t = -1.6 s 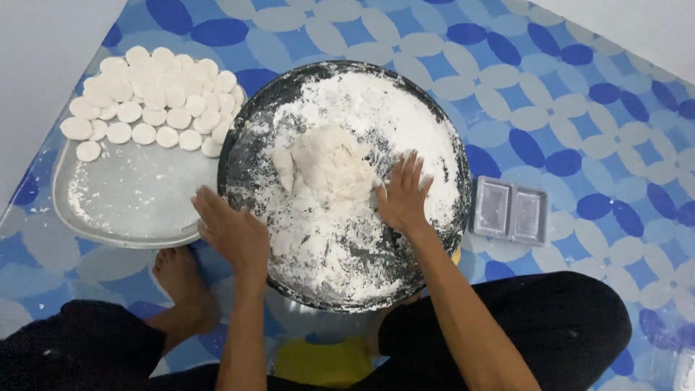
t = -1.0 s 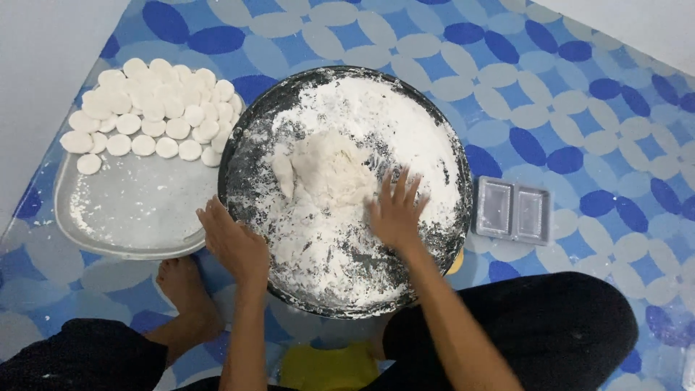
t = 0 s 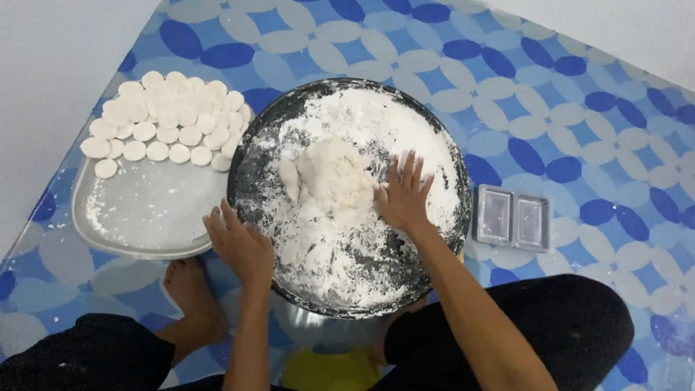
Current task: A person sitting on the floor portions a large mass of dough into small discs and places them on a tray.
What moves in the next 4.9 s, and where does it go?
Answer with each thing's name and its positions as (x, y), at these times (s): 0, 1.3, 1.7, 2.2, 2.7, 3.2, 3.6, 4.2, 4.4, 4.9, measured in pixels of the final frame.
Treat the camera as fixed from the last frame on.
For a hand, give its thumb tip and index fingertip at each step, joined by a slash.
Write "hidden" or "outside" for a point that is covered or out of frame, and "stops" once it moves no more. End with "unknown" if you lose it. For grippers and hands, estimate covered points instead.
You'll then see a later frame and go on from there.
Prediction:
small piece of white dough: hidden hidden hidden hidden (391, 225) (392, 223) (417, 206) (406, 206) (378, 252) (404, 219)
left hand: (242, 228)/(223, 201) (242, 228)/(221, 199) (242, 228)/(221, 198) (245, 226)/(222, 198) (250, 225)/(245, 200) (252, 223)/(250, 202) (253, 222)/(248, 203) stops
right hand: (379, 187)/(395, 162) (370, 197)/(393, 175) (363, 237)/(380, 209) (376, 203)/(389, 177) (399, 241)/(407, 220) (400, 224)/(402, 212) (436, 202)/(435, 202) (408, 215)/(408, 214) (394, 239)/(387, 239) (407, 224)/(406, 226)

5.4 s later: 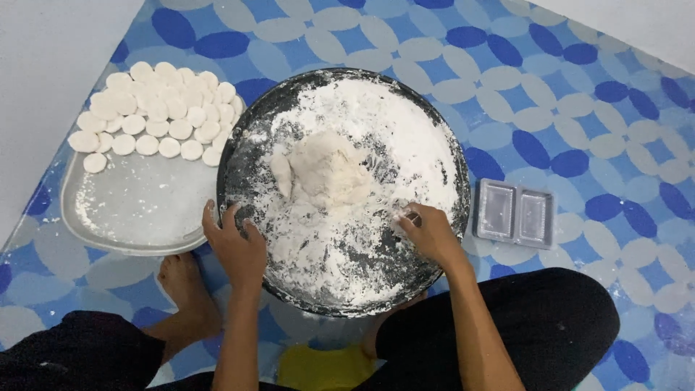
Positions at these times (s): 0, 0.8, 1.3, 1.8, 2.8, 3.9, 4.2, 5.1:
small piece of white dough: (397, 214) (387, 211) (382, 209) (382, 209) (369, 226) (314, 218) (318, 220) (330, 238)
left hand: (243, 221)/(238, 201) (242, 217)/(237, 198) (243, 217)/(237, 198) (244, 218)/(237, 199) (370, 231)/(374, 202) (313, 230)/(300, 203) (321, 224)/(329, 219) (347, 238)/(342, 229)
right hand: (403, 220)/(404, 224) (405, 208)/(405, 201) (390, 228)/(398, 213) (379, 220)/(383, 201) (382, 222)/(373, 220) (320, 238)/(318, 210) (325, 227)/(316, 211) (331, 228)/(323, 192)

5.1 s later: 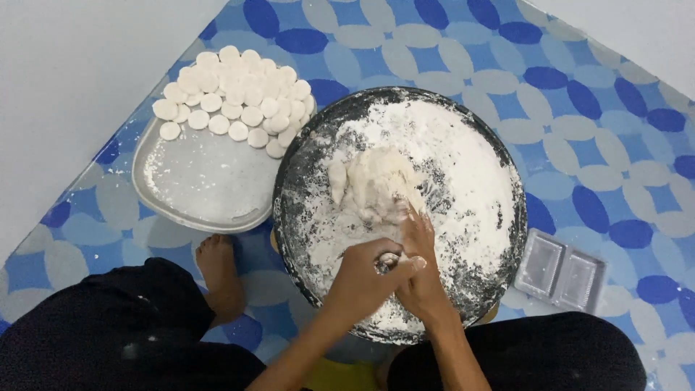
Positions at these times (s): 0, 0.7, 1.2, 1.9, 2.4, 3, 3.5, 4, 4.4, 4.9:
small piece of white dough: (391, 261) (400, 233) (388, 238) (393, 263) (390, 234) (381, 228) (397, 236) (397, 231) (407, 239) (434, 239)
left hand: (412, 266)/(403, 254) (403, 237)/(398, 228) (398, 237)/(386, 263) (407, 269)/(404, 277) (388, 244)/(393, 252) (394, 229)/(374, 209) (404, 250)/(398, 214) (397, 239)/(402, 228) (421, 253)/(404, 247) (442, 245)/(412, 270)
right hand: (391, 250)/(393, 214) (394, 242)/(392, 224) (389, 254)/(387, 216) (390, 254)/(384, 238) (395, 249)/(395, 221) (393, 253)/(411, 207) (398, 249)/(391, 219) (393, 247)/(395, 210) (390, 242)/(393, 216) (425, 250)/(435, 218)

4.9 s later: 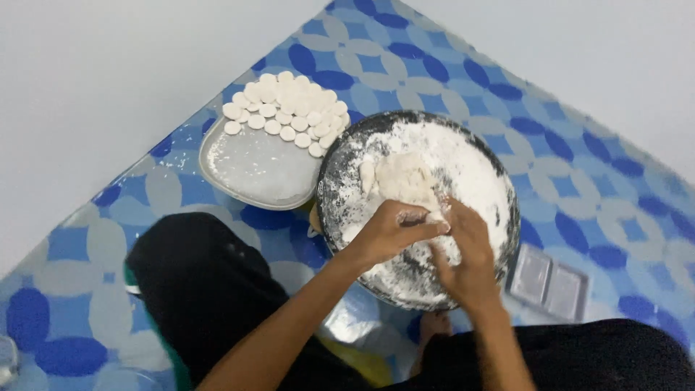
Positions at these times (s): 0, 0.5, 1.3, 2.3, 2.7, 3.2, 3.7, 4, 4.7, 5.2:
small piece of white dough: (435, 219) (431, 230) (396, 227) hidden hidden hidden hidden hidden hidden hidden
left hand: (442, 219)/(417, 242) (426, 239)/(434, 239) (398, 227)/(401, 231) (308, 196)/(292, 166) (298, 201)/(291, 166) (294, 208)/(290, 170) (298, 201)/(289, 165) (298, 201)/(294, 166) (310, 194)/(293, 166) (311, 195)/(293, 165)
right hand: (427, 232)/(437, 204) (434, 239)/(435, 228) (395, 245)/(399, 219) (424, 232)/(432, 209) (398, 240)/(424, 229) (390, 255)/(416, 236) (388, 247)/(414, 231) (421, 211)/(443, 198) (400, 235)/(426, 222) (399, 237)/(425, 219)

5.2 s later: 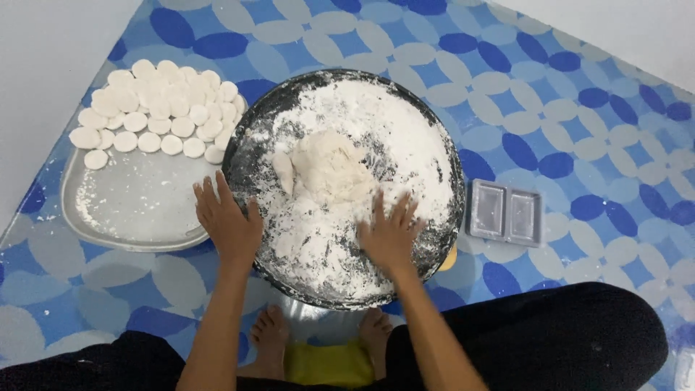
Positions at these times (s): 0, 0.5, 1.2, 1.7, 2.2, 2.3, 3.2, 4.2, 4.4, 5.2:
small piece of white dough: hidden (398, 190) (396, 202) (404, 204) (399, 211) (392, 215) (377, 207) hidden hidden hidden
left hand: (252, 200)/(219, 173) (245, 199)/(217, 176) (249, 200)/(207, 178) (246, 201)/(210, 181) (247, 205)/(215, 187) (247, 204)/(216, 186) (244, 203)/(205, 187) (246, 204)/(208, 187) (238, 210)/(215, 188) (236, 209)/(219, 189)
right hand: (360, 218)/(382, 190) (410, 203)/(416, 190) (412, 211)/(416, 202) (404, 214)/(402, 212) (403, 219)/(405, 227) (398, 221)/(399, 228) (387, 211)/(384, 200) (382, 211)/(397, 183) (344, 252)/(372, 221) (366, 211)/(391, 188)

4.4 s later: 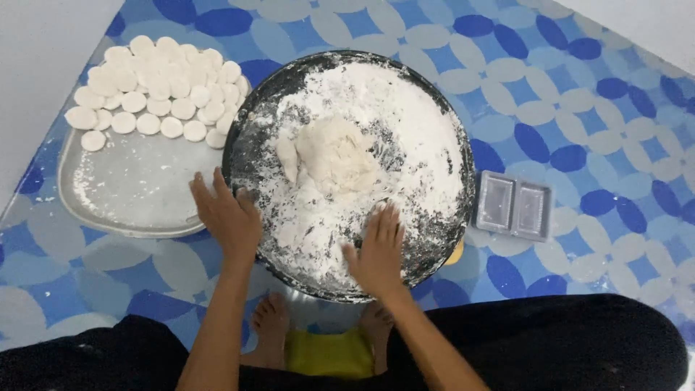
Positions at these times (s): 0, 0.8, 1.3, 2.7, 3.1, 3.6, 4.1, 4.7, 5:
small piece of white dough: hidden hidden hidden (378, 227) (382, 223) (374, 224) (415, 176) hidden hidden
left hand: (239, 191)/(214, 167) (237, 190)/(219, 168) (234, 190)/(215, 168) (372, 233)/(372, 227) (374, 223)/(373, 212) (367, 219)/(368, 208) (288, 178)/(280, 151) (255, 188)/(221, 158) (256, 186)/(223, 158)
right hand: (347, 238)/(377, 207) (371, 196)/(398, 173) (356, 215)/(388, 191) (395, 225)/(391, 227) (393, 228)/(389, 225) (384, 230)/(381, 222) (419, 202)/(421, 174) (370, 222)/(402, 198) (379, 195)/(410, 171)

